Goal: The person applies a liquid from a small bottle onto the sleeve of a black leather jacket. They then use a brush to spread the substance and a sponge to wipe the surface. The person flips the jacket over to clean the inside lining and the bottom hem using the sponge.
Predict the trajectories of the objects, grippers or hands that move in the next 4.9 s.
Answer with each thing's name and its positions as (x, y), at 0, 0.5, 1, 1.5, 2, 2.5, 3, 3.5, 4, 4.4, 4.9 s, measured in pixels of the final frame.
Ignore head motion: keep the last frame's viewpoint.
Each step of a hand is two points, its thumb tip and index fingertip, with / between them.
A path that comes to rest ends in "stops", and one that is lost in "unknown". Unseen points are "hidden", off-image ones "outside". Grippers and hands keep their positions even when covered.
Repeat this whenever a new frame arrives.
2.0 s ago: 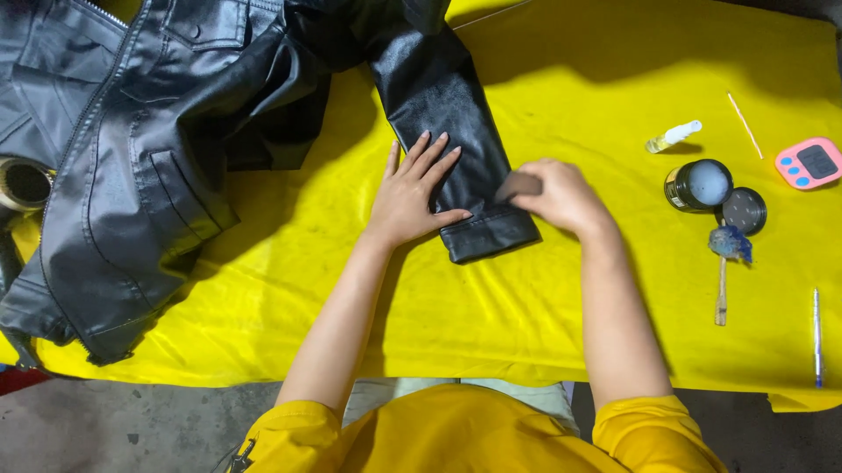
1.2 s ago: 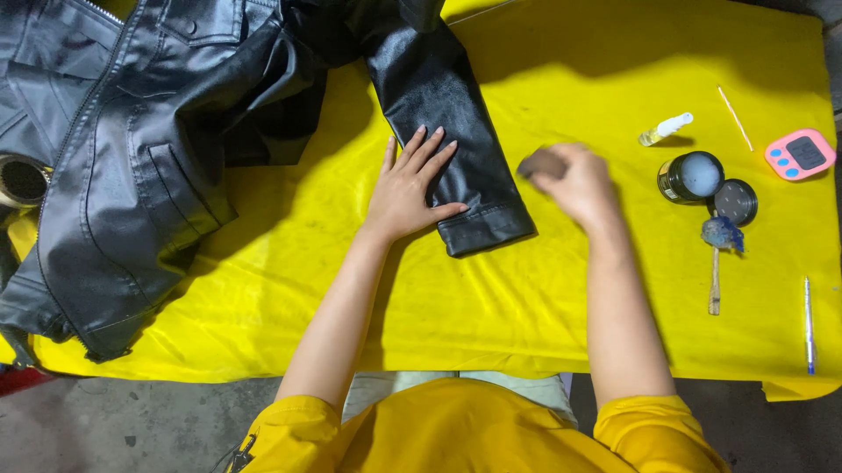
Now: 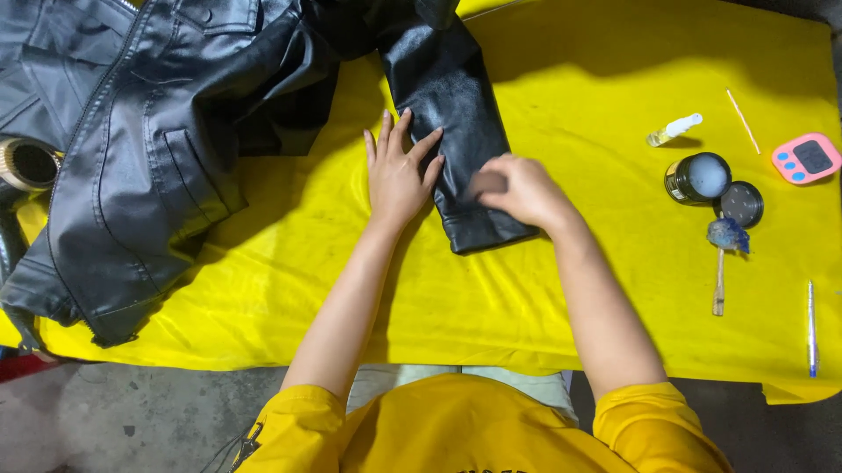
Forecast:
dark brown sponge: (487, 184) (459, 204) (515, 168) (484, 222) (468, 234) (488, 211) (481, 235) (503, 232) (529, 208) (500, 231) (517, 210)
left hand: (439, 156)/(442, 132) (440, 157)/(441, 132) (444, 160)/(443, 130) (471, 198)/(472, 159) stops
right hand: (485, 196)/(481, 173) (457, 217)/(446, 193) (504, 183)/(521, 153) (496, 237)/(479, 209) (472, 245)/(456, 219) (485, 228)/(488, 199) (468, 254)/(478, 225) (496, 247)/(503, 217) (522, 222)/(534, 196) (496, 247)/(494, 219) (508, 228)/(512, 195)

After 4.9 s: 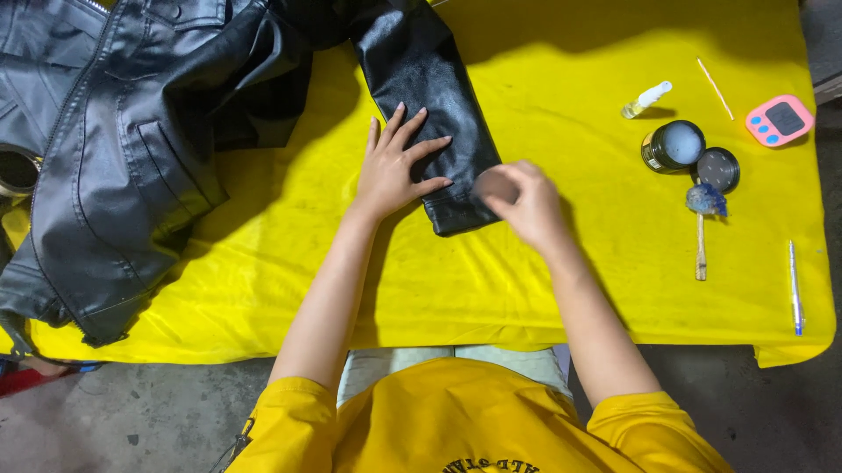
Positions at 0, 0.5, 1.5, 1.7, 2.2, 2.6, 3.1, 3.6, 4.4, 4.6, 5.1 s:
dark brown sponge: (496, 187) (531, 183) (521, 183) (524, 187) (518, 178) (513, 182) (577, 209) (483, 206) (456, 234) (484, 224) (453, 243)
left hand: (451, 183)/(449, 140) (450, 182)/(448, 140) (450, 184)/(448, 140) (450, 184)/(448, 141) (450, 183)/(447, 141) (450, 183)/(448, 140) (422, 146)/(422, 116) (443, 234)/(428, 178) (446, 242)/(432, 181) (447, 244)/(433, 181) (438, 239)/(434, 182)
right hand: (488, 205)/(490, 172) (517, 190)/(538, 159) (507, 190)/(522, 169) (511, 196)/(527, 174) (504, 184)/(520, 162) (502, 186)/(515, 164) (564, 216)/(585, 192) (487, 224)/(478, 191) (444, 250)/(441, 233) (475, 232)/(477, 218) (450, 256)/(435, 233)

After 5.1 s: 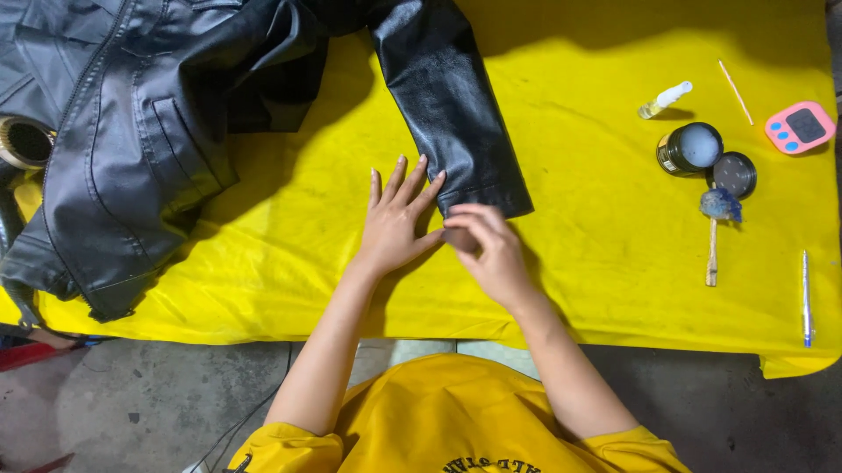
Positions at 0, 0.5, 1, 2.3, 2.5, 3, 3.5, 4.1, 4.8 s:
dark brown sponge: (462, 236) (457, 238) (470, 224) (493, 219) (583, 199) (574, 195) (475, 187) (461, 186) (465, 195)
left hand: (446, 232)/(445, 175) (446, 232)/(447, 176) (451, 232)/(445, 175) (449, 231)/(445, 176) (450, 232)/(445, 176) (452, 168)/(467, 152) (476, 163)/(490, 147) (468, 148)/(488, 131) (456, 143)/(481, 117)
right hand: (457, 249)/(444, 225) (442, 247)/(444, 229) (457, 232)/(457, 215) (480, 222)/(480, 209) (568, 197)/(583, 187) (597, 186)/(586, 178) (458, 200)/(461, 174) (453, 200)/(452, 175) (456, 210)/(455, 189)

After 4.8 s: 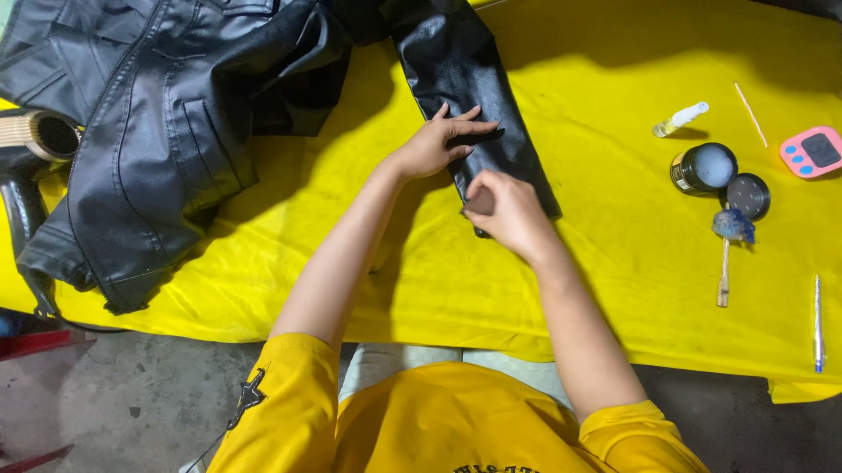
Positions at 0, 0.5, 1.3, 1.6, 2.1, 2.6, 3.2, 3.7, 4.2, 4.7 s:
dark brown sponge: (479, 202) (486, 198) (476, 213) (518, 188) (482, 209) (549, 209) (539, 208) (505, 222) (504, 216) (526, 208)
left hand: (471, 151)/(498, 127) (471, 151)/(497, 126) (471, 152)/(498, 126) (471, 152)/(498, 125) (471, 152)/(497, 127) (471, 151)/(499, 128) (485, 229)/(484, 160) stops
right hand: (469, 217)/(470, 196) (473, 211)/(478, 189) (468, 226)/(465, 206) (503, 213)/(517, 172) (476, 223)/(469, 202) (542, 224)/(543, 197) (524, 227)/(530, 194) (505, 237)/(490, 205) (506, 234)/(491, 205) (533, 226)/(516, 196)

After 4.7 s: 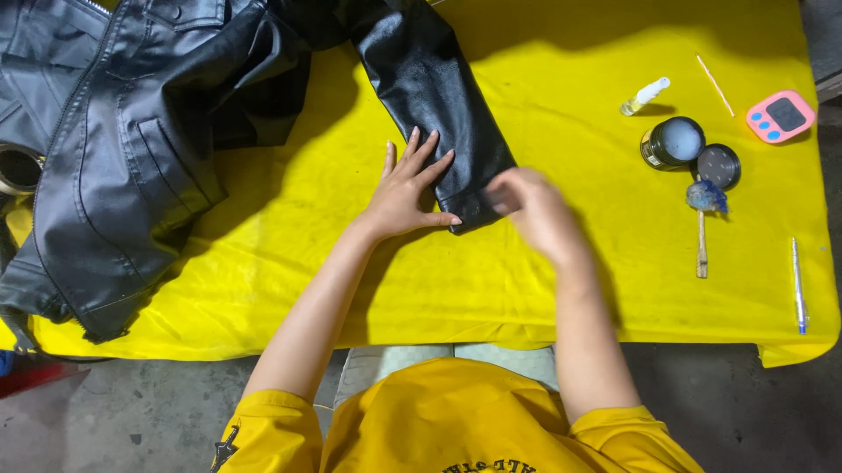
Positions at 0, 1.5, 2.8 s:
black leather jacket: (191, 89) (201, 108) (304, 142)
dark brown sponge: (501, 198) (564, 214) (648, 300)
left hand: (462, 225)/(454, 154) (467, 282)/(483, 249) (353, 274)/(353, 278)
right hand: (510, 216)/(490, 187) (579, 208)/(568, 194) (648, 290)/(642, 283)

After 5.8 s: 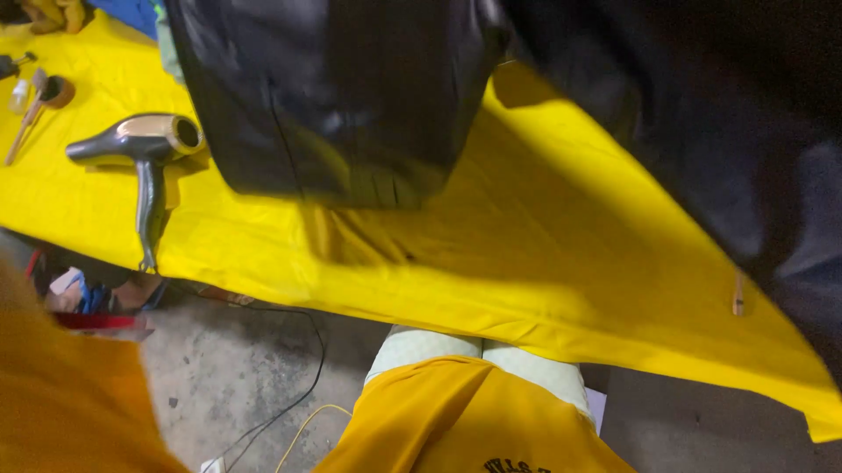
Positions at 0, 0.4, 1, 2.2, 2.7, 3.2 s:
black leather jacket: hidden (455, 154) (436, 151) (443, 190) (480, 153) (458, 151)
dark brown sponge: hidden hidden (759, 366) hidden hidden (601, 121)

